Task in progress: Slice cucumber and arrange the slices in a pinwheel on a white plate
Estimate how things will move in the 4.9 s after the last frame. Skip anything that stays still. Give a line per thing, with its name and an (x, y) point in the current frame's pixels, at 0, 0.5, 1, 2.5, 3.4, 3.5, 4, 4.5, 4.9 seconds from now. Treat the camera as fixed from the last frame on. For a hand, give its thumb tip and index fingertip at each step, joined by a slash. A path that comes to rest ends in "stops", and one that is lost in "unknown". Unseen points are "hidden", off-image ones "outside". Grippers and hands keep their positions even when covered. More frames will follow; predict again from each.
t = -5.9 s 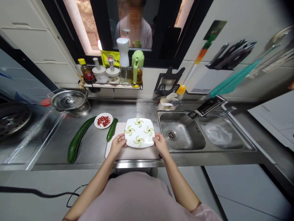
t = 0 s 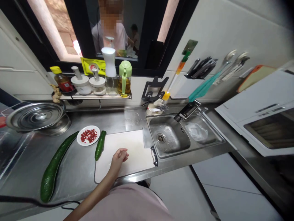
empty white square plate: hidden hidden hidden (134, 121) (128, 122) stops
left hand: (126, 151)/(126, 151) (129, 152)/(128, 152) (131, 154)/(130, 154) (127, 127)/(124, 128) (120, 129)/(118, 127) (119, 130)/(118, 127) (118, 130)/(118, 127) (119, 130)/(116, 125) (122, 152)/(121, 149)

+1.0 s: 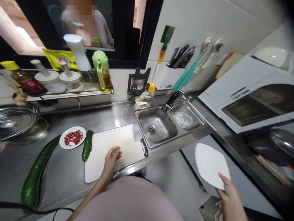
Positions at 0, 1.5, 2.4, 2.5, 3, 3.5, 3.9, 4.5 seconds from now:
empty white square plate: hidden (121, 116) (116, 118) stops
left hand: (119, 149)/(119, 149) (114, 123)/(112, 124) (108, 126)/(107, 124) (108, 126)/(107, 124) (107, 127)/(106, 124) (107, 126)/(104, 122) (111, 148)/(111, 145) (94, 142)/(88, 138)

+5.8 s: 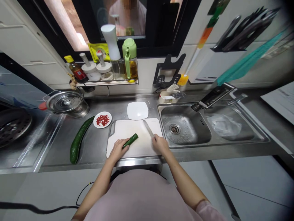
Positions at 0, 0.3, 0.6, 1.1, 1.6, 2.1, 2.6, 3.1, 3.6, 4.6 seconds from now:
black-handled kitchen knife: (150, 131) (144, 134) (144, 134) (137, 135) (136, 135) (137, 136) (137, 137) (136, 136) (137, 137) (143, 130)
left hand: (127, 146)/(129, 139) (127, 144)/(128, 137) (131, 140)/(134, 134) (130, 143)/(134, 136) (130, 142)/(134, 136) (130, 143)/(134, 136) (130, 143)/(134, 136) (130, 143)/(134, 136) (130, 142)/(134, 136) (122, 131)/(122, 127)
right hand: (153, 138)/(154, 139) (150, 141)/(150, 141) (150, 141)/(149, 141) (143, 143)/(143, 143) (143, 144)/(142, 143) (143, 145)/(142, 145) (144, 146)/(142, 145) (143, 146)/(141, 145) (143, 145)/(141, 144) (150, 133)/(147, 127)

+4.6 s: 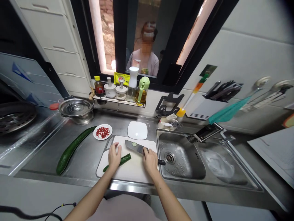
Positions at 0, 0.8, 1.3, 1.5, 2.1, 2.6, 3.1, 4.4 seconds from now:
black-handled kitchen knife: (140, 150) (146, 156) (140, 153) (137, 152) (131, 153) (132, 155) stops
thin cucumber slice: (134, 144) (122, 140) stops
left hand: (121, 146)/(120, 143) (120, 140)/(121, 139) (119, 139)/(119, 138) (124, 150)/(125, 149) (126, 159)/(130, 156) stops
right hand: (146, 155)/(144, 148) (152, 164)/(151, 155) (146, 160)/(144, 157) (140, 160)/(141, 161) (137, 163)/(136, 163) (137, 165)/(136, 164) (137, 166)/(136, 165) (136, 167)/(135, 166)

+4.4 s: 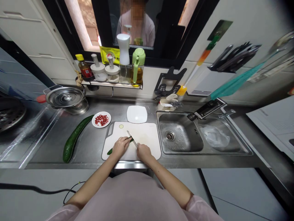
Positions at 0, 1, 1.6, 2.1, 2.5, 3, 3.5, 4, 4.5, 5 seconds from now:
black-handled kitchen knife: (134, 140) (139, 138) (144, 141) (147, 142) (147, 141) (146, 140) (144, 131) (133, 137) stops
thin cucumber slice: hidden (134, 133) (134, 138) (124, 127) stops
left hand: (129, 142)/(132, 139) (122, 136)/(124, 134) (133, 136)/(133, 135) (123, 127)/(122, 127) (123, 126)/(123, 125) (123, 125)/(122, 126) (120, 130)/(121, 129) (129, 143)/(131, 139) stops
right hand: (140, 149)/(138, 148) (146, 142)/(144, 139) (147, 142)/(144, 137) (154, 146)/(152, 140) (154, 146)/(152, 140) (153, 145)/(151, 139) (147, 139)/(146, 139) (139, 145)/(139, 144) (139, 146)/(138, 146) (139, 147)/(139, 147)

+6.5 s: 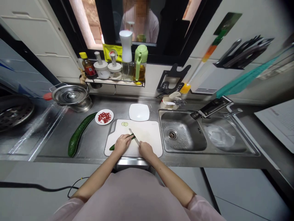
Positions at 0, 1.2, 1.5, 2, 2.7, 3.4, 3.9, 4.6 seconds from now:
black-handled kitchen knife: (136, 139) (141, 136) (143, 136) (147, 138) (148, 137) (140, 133) (135, 135) (136, 138)
thin cucumber slice: hidden (136, 131) (134, 132) (132, 128) (128, 124) stops
left hand: (130, 139)/(133, 136) (124, 133)/(125, 131) (131, 129)/(130, 127) (130, 128)/(131, 127) (125, 124)/(126, 123) (129, 135)/(131, 134) (131, 139)/(133, 136) (131, 139)/(133, 137)
right hand: (141, 146)/(140, 145) (147, 140)/(145, 138) (148, 139)/(146, 134) (154, 143)/(151, 136) (154, 142)/(153, 136) (143, 139)/(144, 140) (140, 142)/(140, 141) (141, 144)/(140, 145)

